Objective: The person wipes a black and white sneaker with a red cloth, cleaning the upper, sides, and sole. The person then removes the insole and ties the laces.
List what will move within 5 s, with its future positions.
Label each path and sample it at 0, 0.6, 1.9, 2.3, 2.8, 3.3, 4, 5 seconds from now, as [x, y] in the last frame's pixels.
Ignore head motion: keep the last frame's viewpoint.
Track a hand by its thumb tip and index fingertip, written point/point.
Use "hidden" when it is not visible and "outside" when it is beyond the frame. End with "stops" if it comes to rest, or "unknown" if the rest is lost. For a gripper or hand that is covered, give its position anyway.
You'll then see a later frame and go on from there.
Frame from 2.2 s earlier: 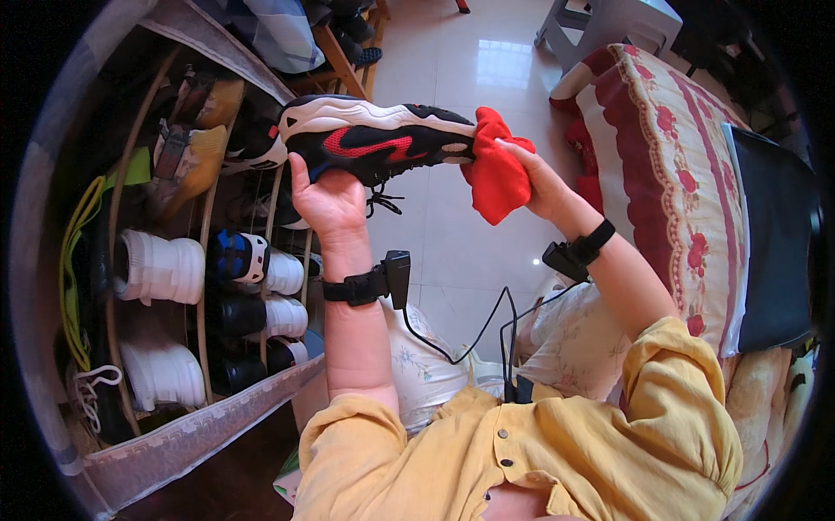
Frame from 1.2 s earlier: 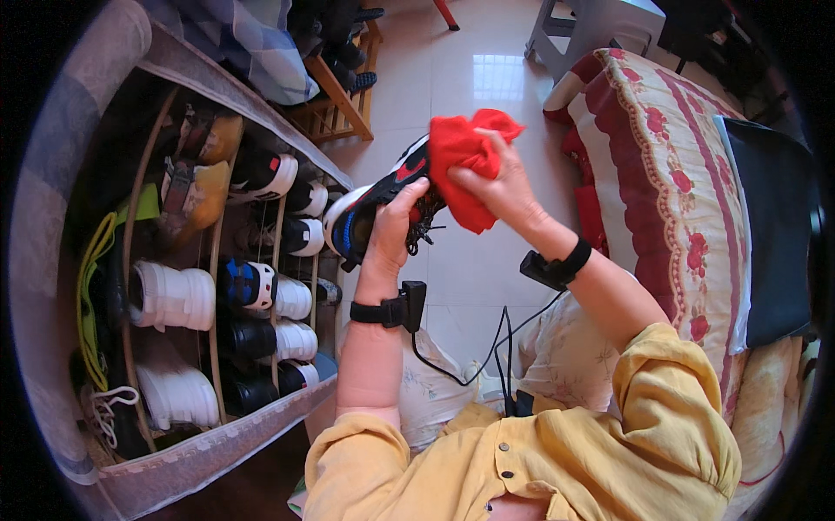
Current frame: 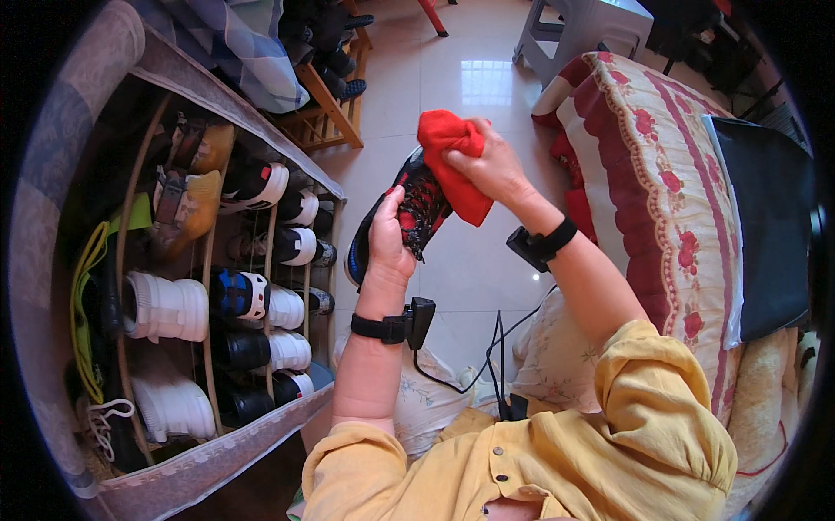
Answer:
black sneaker with red and blue accents: [407, 208] [374, 223] [382, 229] [375, 227] [385, 214] [373, 220] [375, 217] [380, 215]
red cloth: [453, 159] [425, 192] [437, 187] [433, 180] [462, 168] [441, 181] [437, 185] [460, 182]
left hand: [396, 186]/[419, 174] [384, 183]/[403, 173] [409, 187]/[425, 184] [410, 188]/[420, 187] [424, 196]/[429, 193] [431, 200]/[429, 195] [440, 209]/[437, 197] [444, 209]/[441, 199]
right hand: [445, 157]/[457, 131] [420, 201]/[426, 170] [435, 189]/[444, 153] [432, 186]/[439, 148] [459, 167]/[469, 137] [434, 178]/[439, 155] [432, 183]/[435, 152] [453, 158]/[448, 149]

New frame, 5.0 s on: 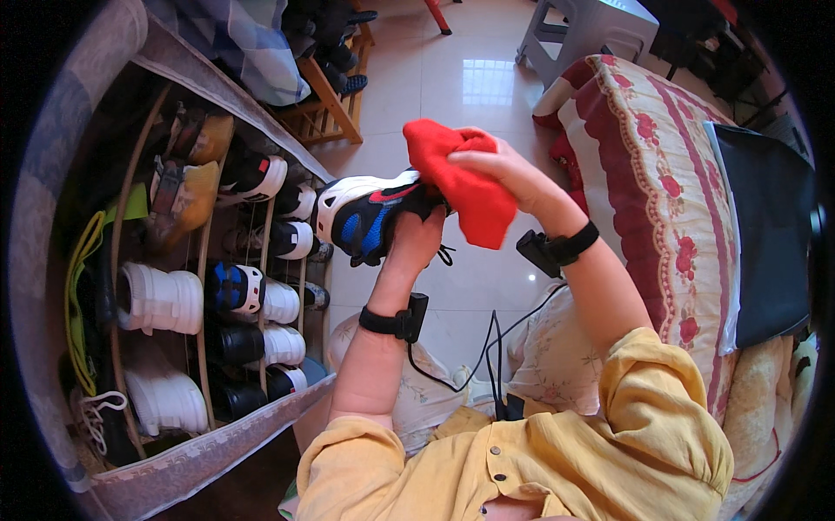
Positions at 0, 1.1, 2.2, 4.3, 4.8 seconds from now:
black sneaker with red and blue accents: [378, 211] [378, 211] [389, 208] [406, 206] [396, 206]
red cloth: [459, 180] [452, 198] [464, 177] [450, 164] [427, 168]
left hand: [442, 207]/[440, 196] [453, 219]/[450, 204] [445, 208]/[442, 195] [394, 184]/[408, 177] [377, 180]/[397, 169]
right hand: [454, 156]/[449, 146] [445, 182]/[439, 160] [464, 169]/[473, 140] [452, 174]/[457, 138] [440, 187]/[441, 151]

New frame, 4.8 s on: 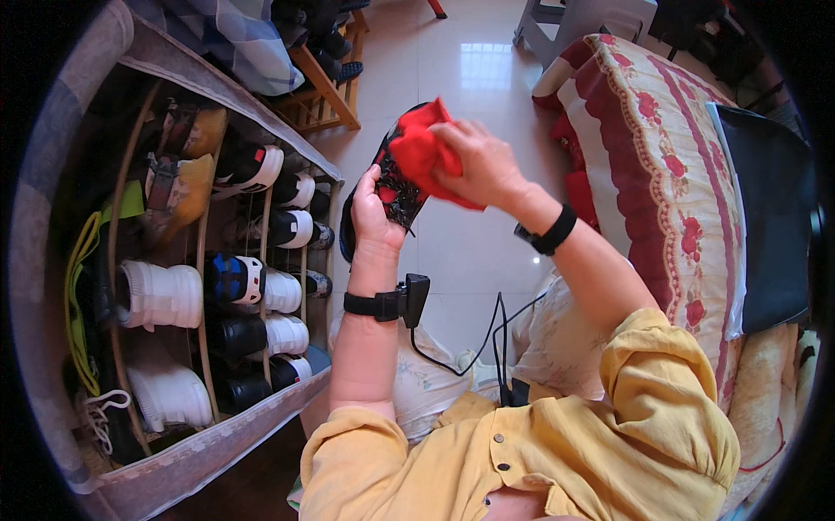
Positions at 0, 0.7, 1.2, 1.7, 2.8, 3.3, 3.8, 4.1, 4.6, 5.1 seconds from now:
black sneaker with red and blue accents: [394, 189] [389, 183] [376, 187] [379, 170] [330, 168] [314, 223] [276, 230] [262, 229] [268, 220] [231, 234]
red cloth: [424, 150] [415, 144] [404, 155] [435, 123] [368, 191] [379, 189] [403, 275] [374, 289] [341, 247] [308, 236]
left hand: [373, 164]/[393, 152] [361, 168]/[382, 153] [349, 175]/[369, 159] [343, 164]/[363, 146] [325, 185]/[340, 163] [290, 223]/[303, 201] [247, 240]/[251, 219] [224, 242]/[226, 224] [234, 224]/[241, 213] [246, 216]/[238, 206]
right hand: [438, 168]/[437, 132] [429, 161]/[423, 124] [404, 182]/[407, 141] [433, 132]/[444, 97] [386, 204]/[377, 159] [389, 193]/[382, 165] [395, 280]/[380, 262] [347, 290]/[333, 270] [318, 222]/[317, 207] [277, 238]/[273, 219]

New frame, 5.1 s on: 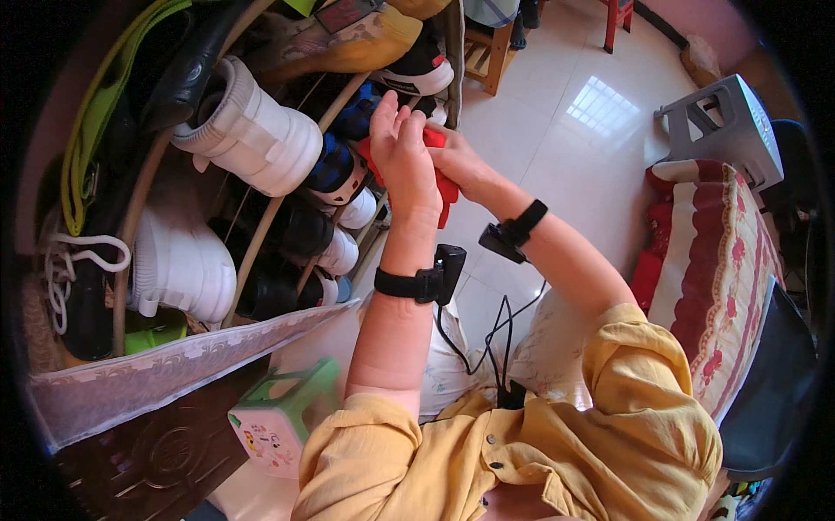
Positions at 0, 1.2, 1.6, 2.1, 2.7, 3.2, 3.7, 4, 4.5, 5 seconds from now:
red cloth: [438, 169] [557, 221] [595, 284] [604, 192] [624, 172] [666, 185] [637, 261] [648, 281] [609, 288] [599, 309]
white, red and black high-top sneaker: [417, 68] [524, 110] [562, 135] [587, 135] [548, 241] [557, 179] [574, 174] [587, 181] [585, 186] [565, 204]
white shoelace: hidden [472, 48] [545, 42] [611, 141] [596, 109] [579, 80] [574, 92] [590, 100] [598, 133] [536, 129]
left hand: [412, 109]/[395, 92] [463, 113]/[460, 104] [519, 118]/[530, 111] [558, 182]/[548, 159] [563, 214]/[548, 185] [500, 147]/[532, 155] [524, 130]/[545, 142] [533, 130]/[554, 146] [532, 145]/[525, 131] [544, 155]/[534, 146]
right hand: [409, 152]/[406, 129] [582, 174]/[587, 164] [601, 239]/[596, 219] [578, 234]/[592, 196] [589, 198]/[600, 178] [664, 160]/[660, 141] [640, 176]/[617, 189] [640, 200]/[621, 222] [603, 216]/[598, 222] [581, 242]/[581, 243]

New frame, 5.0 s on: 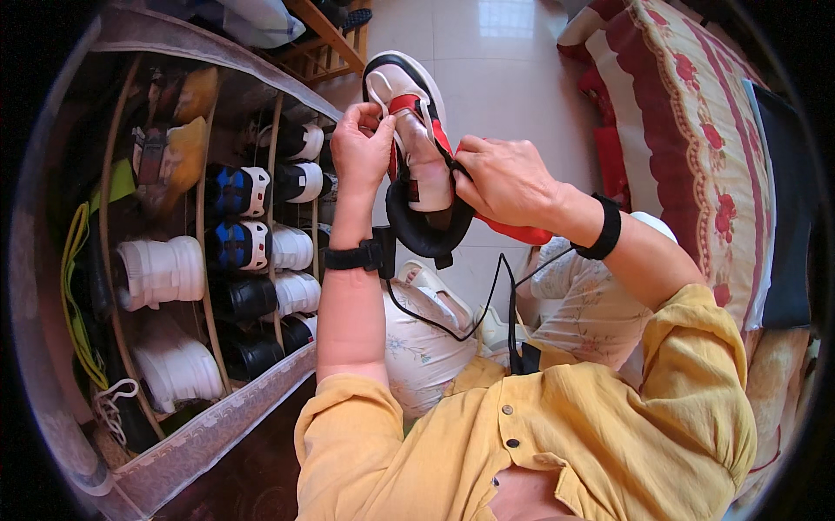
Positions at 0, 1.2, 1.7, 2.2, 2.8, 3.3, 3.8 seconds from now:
red cloth: [519, 231] [515, 208] [521, 199] [519, 196] [548, 151] [527, 172] [527, 172]
white, red and black high-top sneaker: [420, 150] [423, 132] [438, 123] [440, 122] [457, 160] [461, 183] [457, 184]
white shoelace: [380, 94] [388, 105] [406, 94] [414, 90] [436, 133] [443, 169] [446, 172]
left hand: [392, 114]/[380, 112] [405, 147]/[409, 117] [437, 156]/[443, 100] [424, 131]/[407, 101] [443, 171]/[439, 153] [455, 205]/[450, 187] [463, 205]/[455, 192]
right hand: [461, 174]/[470, 172] [464, 140]/[472, 138] [480, 122]/[487, 125] [486, 119]/[486, 122] [519, 101]/[531, 109] [497, 191]/[498, 184] [479, 222]/[472, 217]

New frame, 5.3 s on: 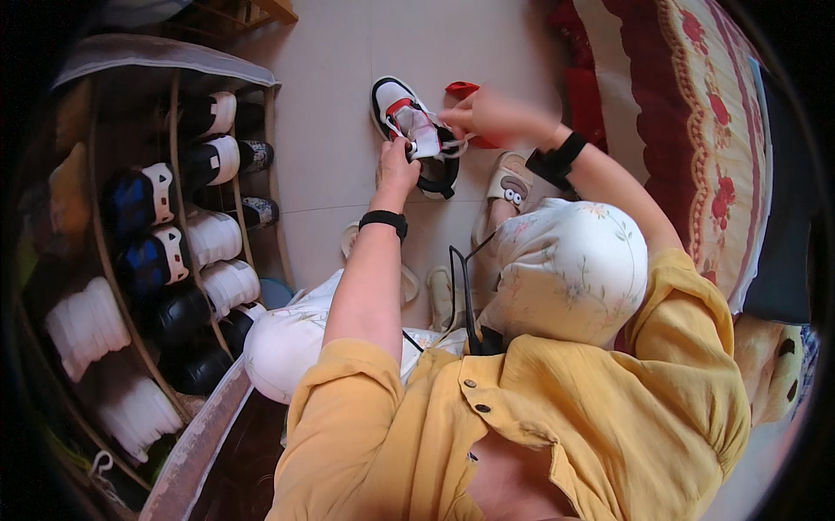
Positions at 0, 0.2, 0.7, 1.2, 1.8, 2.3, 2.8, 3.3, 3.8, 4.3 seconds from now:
white shoelace: [446, 134] [463, 138] [478, 95] [453, 77] [449, 132] [446, 137] [432, 111] [387, 100] [383, 107] [431, 45]
left hand: [414, 162]/[407, 144] [405, 159]/[399, 153] [393, 146]/[393, 144] [451, 129]/[430, 108] [439, 130]/[444, 137] [453, 156]/[451, 165] [404, 133]/[420, 150] [373, 120]/[383, 126] [357, 113]/[369, 125] [424, 84]/[440, 90]
right hand: [437, 122]/[457, 136] [456, 84]/[465, 108] outside unknown

